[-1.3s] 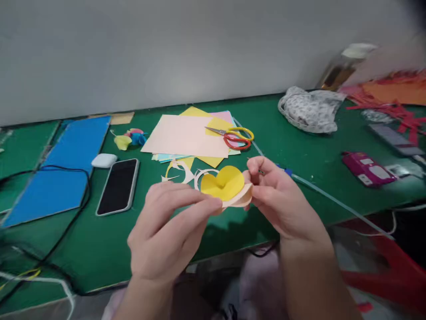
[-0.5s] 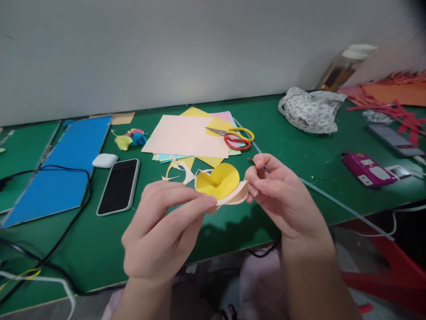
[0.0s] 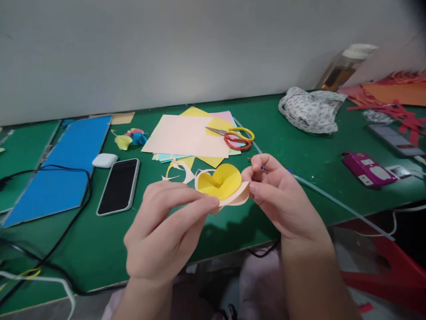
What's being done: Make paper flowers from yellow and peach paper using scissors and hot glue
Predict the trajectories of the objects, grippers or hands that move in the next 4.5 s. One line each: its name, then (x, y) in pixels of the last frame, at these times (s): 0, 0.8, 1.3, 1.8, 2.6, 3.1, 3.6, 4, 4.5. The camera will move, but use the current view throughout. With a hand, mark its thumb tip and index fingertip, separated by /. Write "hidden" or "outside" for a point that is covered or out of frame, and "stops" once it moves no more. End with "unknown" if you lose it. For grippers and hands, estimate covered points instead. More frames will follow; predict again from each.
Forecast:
yellow and peach paper flower: (224, 186) (225, 187) (217, 179) (217, 179) (179, 164) (198, 174) (213, 182) (213, 184) (217, 175)
left hand: (205, 201)/(219, 204) (200, 199)/(215, 200) (196, 192)/(207, 189) (199, 191)/(207, 189) (169, 173)/(169, 166) (192, 175)/(187, 169) (204, 181)/(202, 177) (202, 182)/(202, 181) (209, 191)/(210, 188)
right hand: (247, 186)/(258, 171) (251, 187)/(254, 171) (258, 172)/(262, 163) (241, 181)/(242, 184) (258, 170)/(262, 152) (247, 167)/(241, 157) (234, 183)/(230, 177) (238, 181)/(232, 180) (239, 173)/(240, 166)

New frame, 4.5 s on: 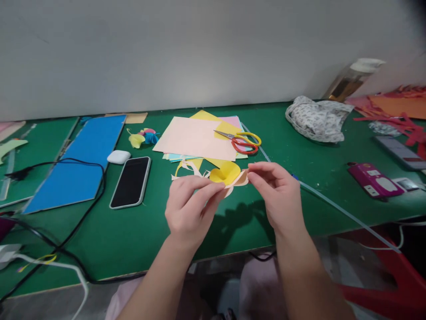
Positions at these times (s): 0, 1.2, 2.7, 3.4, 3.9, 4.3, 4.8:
yellow and peach paper flower: (228, 176) (231, 173) (224, 175) (225, 180) (227, 183) (227, 186) (223, 179)
left hand: (220, 190)/(223, 187) (218, 189)/(223, 185) (220, 181)/(216, 166) (223, 187)/(221, 176) (223, 188)/(222, 177) (227, 193)/(225, 182) (222, 188)/(220, 173)
right hand: (249, 175)/(250, 168) (248, 175)/(251, 164) (230, 186)/(229, 178) (248, 180)/(242, 174) (242, 183)/(238, 181) (242, 183)/(238, 185) (235, 202)/(237, 183)

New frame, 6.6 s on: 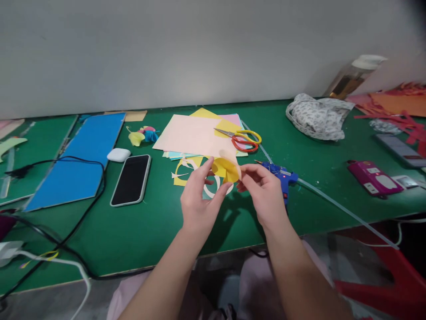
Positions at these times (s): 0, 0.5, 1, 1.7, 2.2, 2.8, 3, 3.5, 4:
yellow and peach paper flower: (227, 167) (227, 171) (225, 170) (219, 178) (220, 179) (221, 178) (225, 179) stops
left hand: (228, 184)/(213, 159) (229, 187)/(222, 163) (224, 187)/(212, 166) (217, 181)/(209, 159) (217, 179)/(202, 155) (218, 179)/(207, 161) (222, 182)/(213, 164) (220, 181)/(215, 165) (222, 183)/(216, 165)
right hand: (240, 173)/(238, 170) (235, 176)/(234, 173) (234, 176)/(233, 174) (234, 176)/(232, 171) (225, 198)/(230, 160) (225, 199)/(232, 158) (226, 200)/(234, 159) (227, 198)/(233, 158) (224, 194)/(231, 158)

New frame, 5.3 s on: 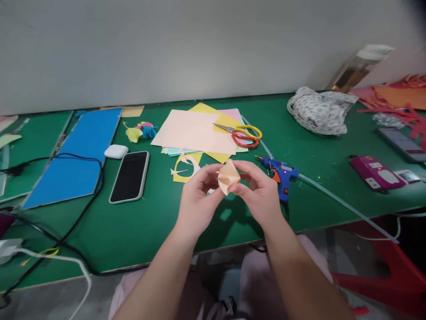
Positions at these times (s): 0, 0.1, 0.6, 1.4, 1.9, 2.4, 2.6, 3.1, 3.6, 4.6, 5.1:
left hand: (233, 186)/(227, 170) (233, 185)/(223, 166) (234, 186)/(225, 166) (236, 183)/(230, 168) (222, 184)/(230, 169) (223, 184)/(230, 165) (223, 185)/(231, 164) (221, 181)/(219, 162) (224, 181)/(215, 157) (223, 181)/(212, 152) (222, 180)/(214, 153)
right hand: (228, 187)/(231, 164) (228, 184)/(229, 166) (234, 177)/(233, 178) (239, 173)/(239, 168) (238, 178)/(235, 174) (236, 179)/(235, 172) (236, 179)/(235, 177) (236, 177)/(237, 177) stops

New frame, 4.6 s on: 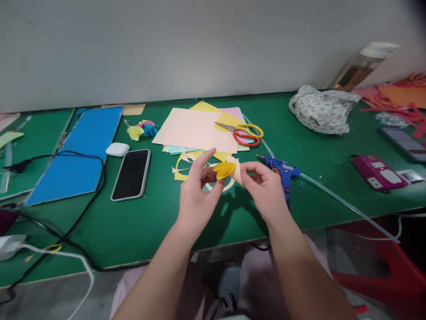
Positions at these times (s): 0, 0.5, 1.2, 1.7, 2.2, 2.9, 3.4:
yellow and peach paper flower: (228, 170) (230, 170) (235, 182) (232, 182) (228, 184) (236, 194) (237, 186)
left hand: (224, 179)/(214, 151) (224, 179)/(215, 152) (220, 183)/(231, 168) (219, 186)/(227, 182) (223, 188)/(227, 185) (218, 197)/(230, 200) (220, 192)/(233, 192)
right hand: (239, 172)/(238, 174) (237, 172)/(237, 176) (237, 180)/(236, 186) (254, 161)/(245, 168) (237, 186)/(234, 184) (291, 167)/(292, 177) (281, 179)/(288, 188)

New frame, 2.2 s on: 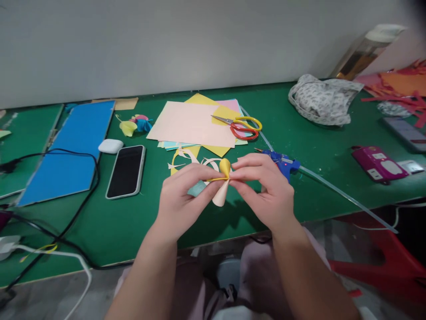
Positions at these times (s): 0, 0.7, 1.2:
yellow and peach paper flower: (224, 180) (232, 190) (233, 181)
left hand: (219, 183)/(223, 180) (213, 193)/(225, 196) (216, 188)/(229, 187)
right hand: (234, 181)/(230, 179) (291, 159)/(291, 170) (280, 173)/(287, 181)

